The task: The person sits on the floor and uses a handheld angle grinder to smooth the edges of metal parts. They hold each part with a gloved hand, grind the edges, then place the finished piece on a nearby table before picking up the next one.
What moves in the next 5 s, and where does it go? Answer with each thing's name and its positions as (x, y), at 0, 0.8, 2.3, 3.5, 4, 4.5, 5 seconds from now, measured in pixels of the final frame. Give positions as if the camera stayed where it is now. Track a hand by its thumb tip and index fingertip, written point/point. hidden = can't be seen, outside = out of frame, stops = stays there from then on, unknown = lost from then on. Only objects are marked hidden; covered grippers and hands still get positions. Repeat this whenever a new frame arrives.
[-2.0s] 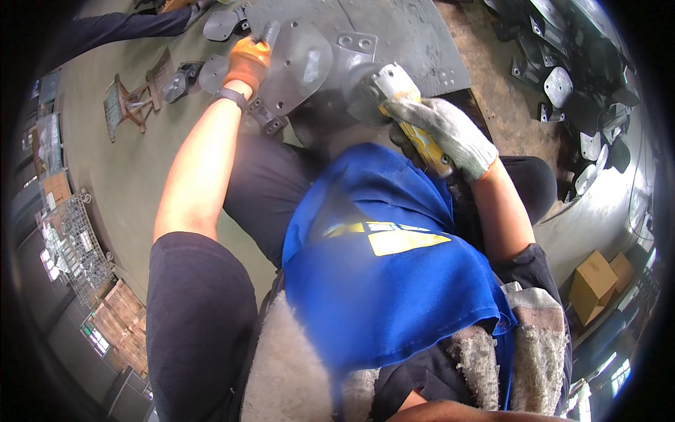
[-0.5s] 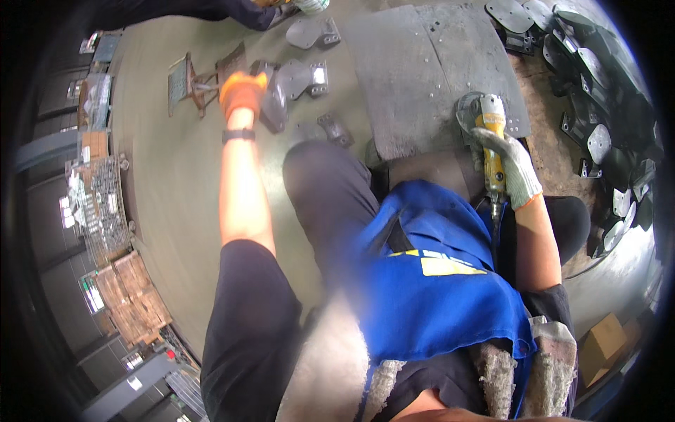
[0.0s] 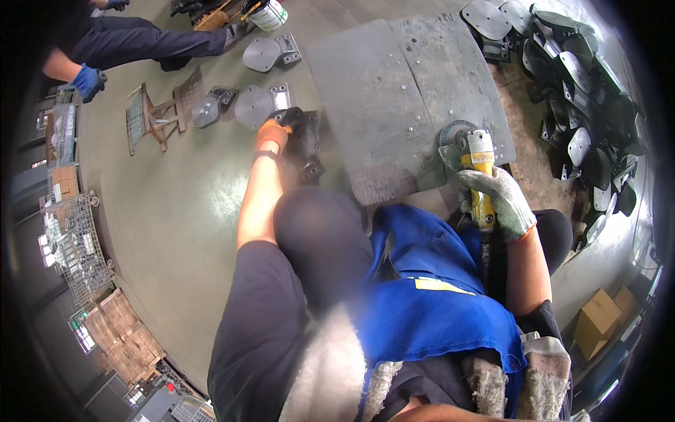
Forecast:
yellow angle grinder: (479, 174) (457, 148) (478, 171) stops
metal bracket with rounded plate: (301, 132) (286, 131) stops
left hand: (291, 126)/(278, 124) (292, 199)/(283, 195) (440, 55)/(438, 57) (364, 25)/(369, 31) (353, 25)/(356, 31) (345, 35)/(339, 42) (367, 47)/(357, 51)
right hand: (466, 173)/(463, 176) (447, 139)/(452, 147) (477, 114)/(479, 133) (527, 224)/(521, 232) (532, 229)/(530, 239) (566, 224)/(572, 235) (583, 220)/(585, 225)

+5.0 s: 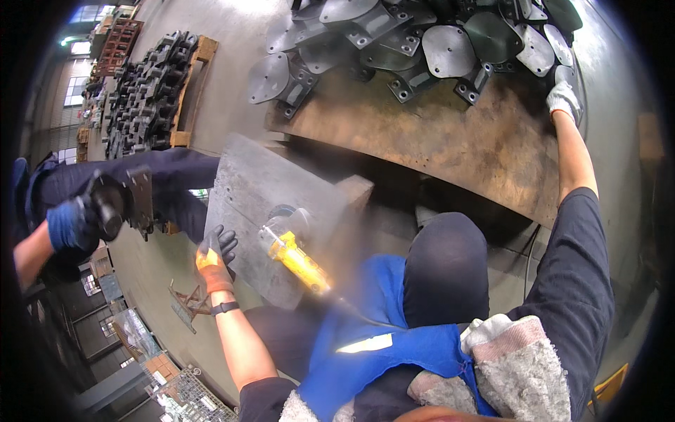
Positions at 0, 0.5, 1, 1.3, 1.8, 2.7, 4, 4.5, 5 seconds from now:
yellow angle grinder: (297, 261) (297, 261) (297, 261) (297, 261) (297, 261) (297, 261) (305, 260) (274, 305) (273, 280)
metal bracket with rounded plate: (566, 80) (541, 131) (516, 146) (524, 158) (544, 173) (301, 158) (238, 202) (270, 222) (254, 260)
left hand: (210, 234)/(217, 230) (201, 233)/(210, 224) (206, 227)/(216, 218) (205, 224)/(215, 217) (208, 225)/(219, 217) (198, 218)/(206, 210) (230, 229)/(238, 224) (245, 252)/(253, 252) (299, 322)/(299, 297)
right hand: (553, 86)/(561, 86) (530, 106)/(538, 101) (504, 114)/(526, 106) (495, 135)/(502, 111) (563, 169)/(560, 156) (328, 170)/(317, 131) (302, 258)/(319, 254) (263, 275)/(267, 275) (271, 270)/(279, 259)

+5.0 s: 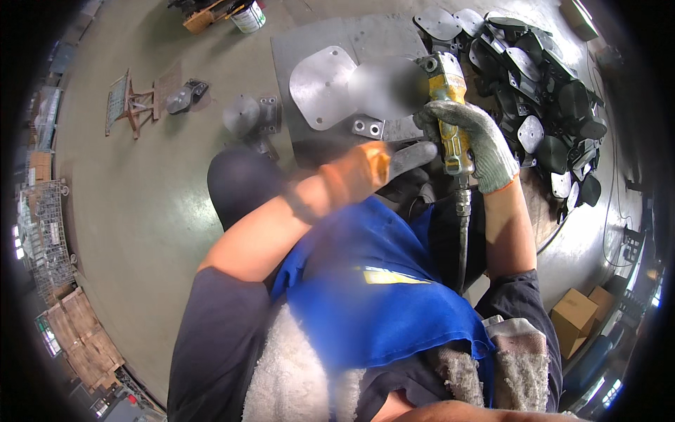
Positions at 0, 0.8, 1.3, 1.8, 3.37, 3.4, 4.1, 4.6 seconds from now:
yellow angle grinder: (450, 114) (389, 106) (385, 102) (393, 101) (393, 115) (391, 115) (389, 116) (399, 110)
left hand: (404, 164)/(429, 144) (387, 134)/(397, 114) (381, 134)/(393, 105) (382, 136)/(396, 116) (383, 148)/(385, 129) (381, 148)/(383, 130) (385, 148)/(397, 116) (400, 150)/(399, 117)
right hand: (440, 107)/(425, 109) (382, 112)/(379, 112) (381, 108)/(373, 108) (392, 97)/(385, 105) (384, 114)/(376, 117) (385, 115)/(377, 118) (394, 123)/(388, 125) (404, 116)/(393, 116)

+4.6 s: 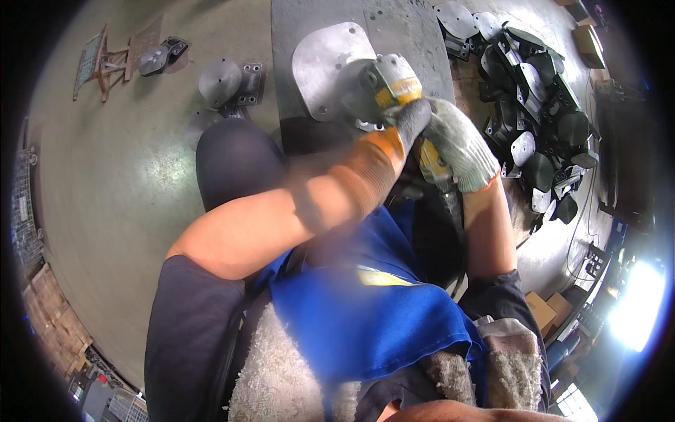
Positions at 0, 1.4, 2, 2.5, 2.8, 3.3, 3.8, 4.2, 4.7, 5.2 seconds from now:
yellow angle grinder: (411, 111) (403, 105) (402, 97) (420, 106) (436, 137) (419, 125) (420, 110) (432, 110) (418, 114) (415, 112)
left hand: (400, 151)/(403, 113) (385, 130)/(404, 102) (393, 130)/(402, 108) (410, 132)/(420, 112) (416, 167)/(439, 142) (432, 144)/(416, 123) (411, 136)/(429, 110) (393, 124)/(410, 109) (398, 147)/(414, 111) (401, 139)/(412, 107)
right hand: (416, 119)/(401, 114) (402, 113)/(390, 110) (398, 96)/(392, 104) (419, 107)/(409, 113) (430, 133)/(417, 136) (406, 124)/(396, 118) (416, 111)/(403, 111) (435, 111)/(416, 112) (416, 116)/(399, 116) (417, 110)/(409, 121)

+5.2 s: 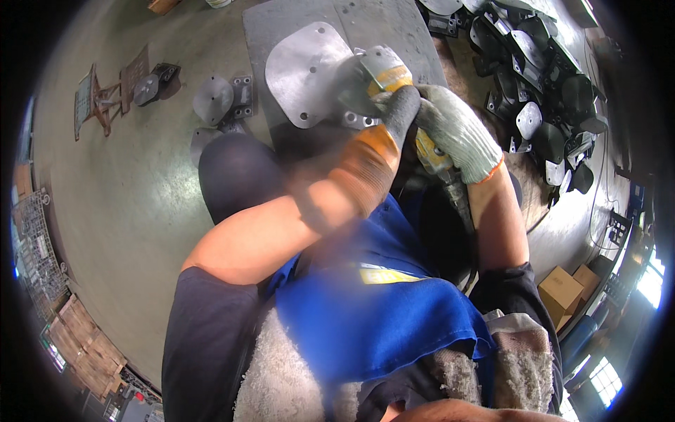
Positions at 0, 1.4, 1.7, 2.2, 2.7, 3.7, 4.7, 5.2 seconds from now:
yellow angle grinder: (403, 101) (402, 126) (406, 124) (406, 116) (407, 113) (388, 132) (435, 140) (434, 159)
left hand: (393, 132)/(400, 97) (387, 155)/(395, 138) (394, 159)/(407, 135) (390, 156)/(407, 120) (388, 152)/(408, 114) (188, 15)/(202, 24) (284, 38)/(268, 55) (277, 43)/(264, 40)
right hand: (403, 100)/(400, 111) (403, 128)/(388, 124) (402, 130)/(390, 124) (400, 124)/(384, 119) (405, 112)/(392, 122) (364, 142)/(369, 140) (420, 143)/(418, 137) (416, 172)/(411, 166)

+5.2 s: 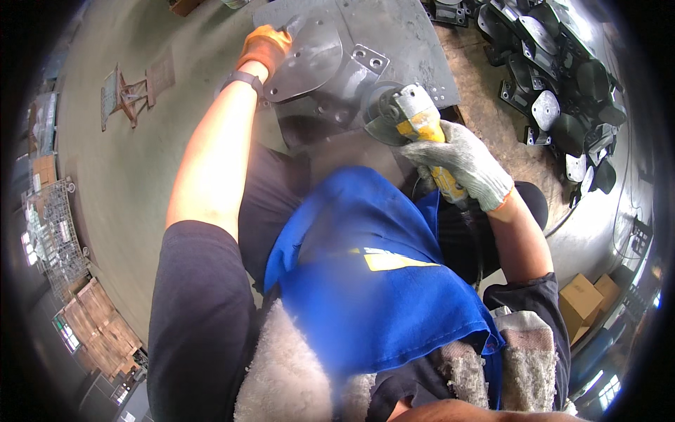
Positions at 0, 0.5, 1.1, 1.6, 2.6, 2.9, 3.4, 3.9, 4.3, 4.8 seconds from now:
yellow angle grinder: (428, 137) (401, 134) (406, 132) (410, 134) (417, 114) (425, 115) (415, 120) (405, 127) (419, 136) (405, 138)
left hand: (286, 39)/(274, 38) (286, 29)/(275, 38) (273, 32)/(264, 36) (292, 28)/(276, 36) (282, 30)/(273, 36) (286, 28)/(275, 33) (276, 31)/(264, 38) (275, 35)/(265, 35) stops
right hand: (407, 149)/(407, 146) (373, 149)/(392, 145) (379, 148)/(397, 139) (386, 145)/(394, 142) (407, 117)/(400, 113) (407, 121)/(405, 120) (395, 125)/(400, 124) (382, 138)/(389, 135) (397, 147)/(399, 142) (379, 154)/(390, 148)

